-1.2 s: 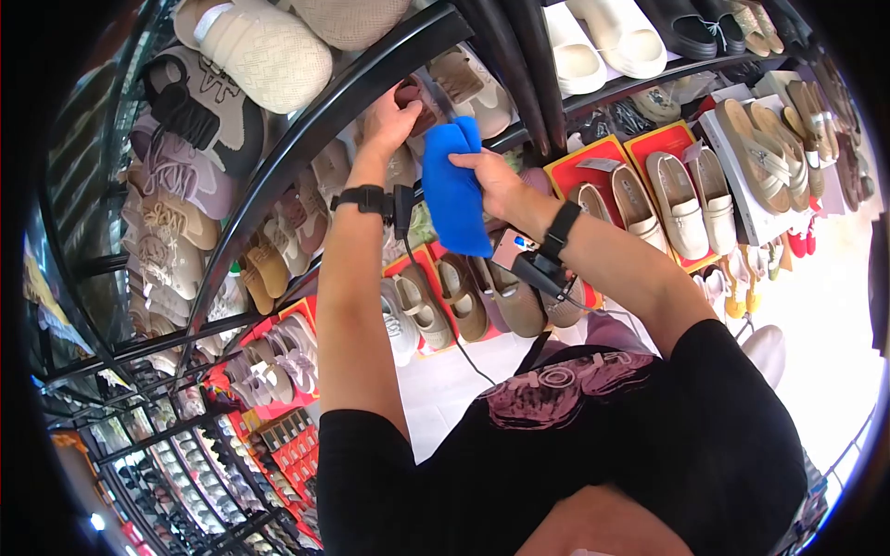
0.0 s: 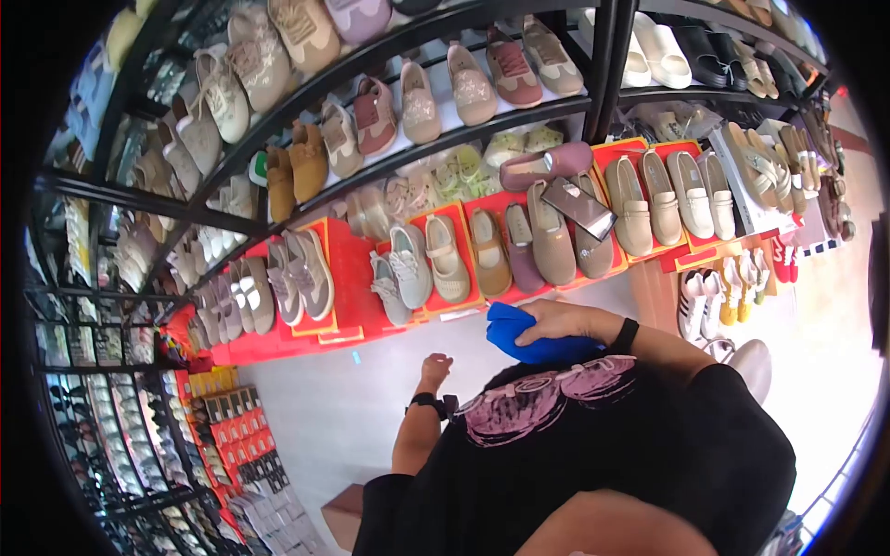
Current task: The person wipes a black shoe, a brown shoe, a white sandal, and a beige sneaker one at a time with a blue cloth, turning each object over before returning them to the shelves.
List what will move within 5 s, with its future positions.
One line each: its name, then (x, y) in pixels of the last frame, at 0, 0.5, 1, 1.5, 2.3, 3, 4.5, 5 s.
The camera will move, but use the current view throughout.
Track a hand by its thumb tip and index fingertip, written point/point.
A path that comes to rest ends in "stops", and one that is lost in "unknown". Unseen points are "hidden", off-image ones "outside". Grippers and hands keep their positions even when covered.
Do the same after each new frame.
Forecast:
blue cloth: (526, 338) (509, 227) (481, 151) (485, 162) (518, 238) (513, 252) (507, 263) (506, 269)
beige embroidered slip-on shoe: (471, 86) (471, 86) (473, 89) (465, 87) (465, 270) (448, 247) (422, 186) (432, 184)
left hand: (451, 358)/(446, 357) (422, 181)/(419, 177) (475, 74)/(460, 59) (473, 103)/(459, 98) (473, 280)/(468, 276) (468, 256)/(471, 247) (392, 193)/(406, 177) (398, 191)/(418, 175)
right hand: (519, 344)/(511, 331) (499, 208)/(488, 208) (480, 126)/(475, 126) (487, 141)/(482, 140) (501, 234)/(492, 228) (518, 261)/(505, 236) (508, 262)/(494, 239) (496, 233)/(481, 245)

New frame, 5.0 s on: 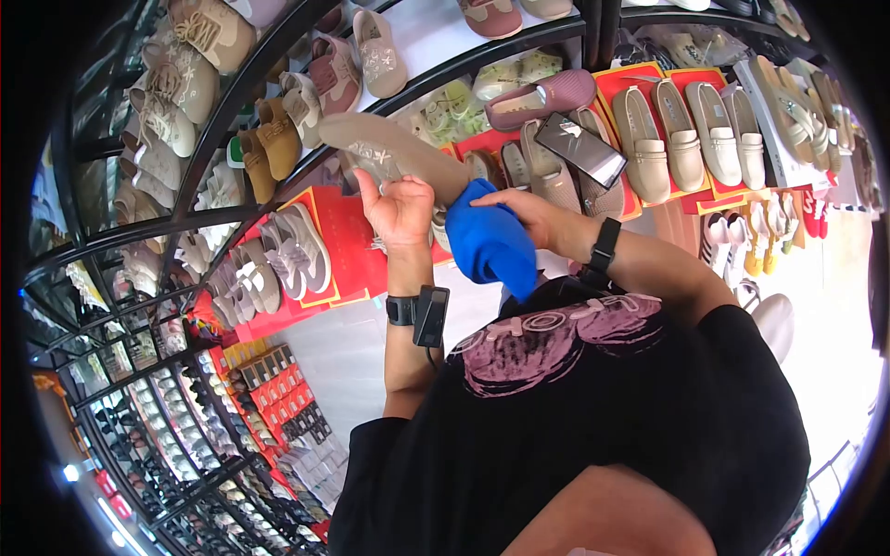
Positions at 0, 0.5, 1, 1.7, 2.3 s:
blue cloth: (489, 239) (511, 204) (515, 189) (535, 119) (455, 67)
beige embroidered slip-on shoe: (394, 153) (427, 183) (455, 152) (426, 54) (425, 26)
left hand: (352, 174)/(376, 146) (393, 190)/(417, 165) (436, 154)/(443, 127) (435, 50)/(439, 44) (430, 16)/(428, 8)
right hand: (473, 201)/(461, 212) (491, 179)/(489, 169) (495, 164)/(503, 150) (538, 85)/(514, 82) (450, 43)/(445, 39)

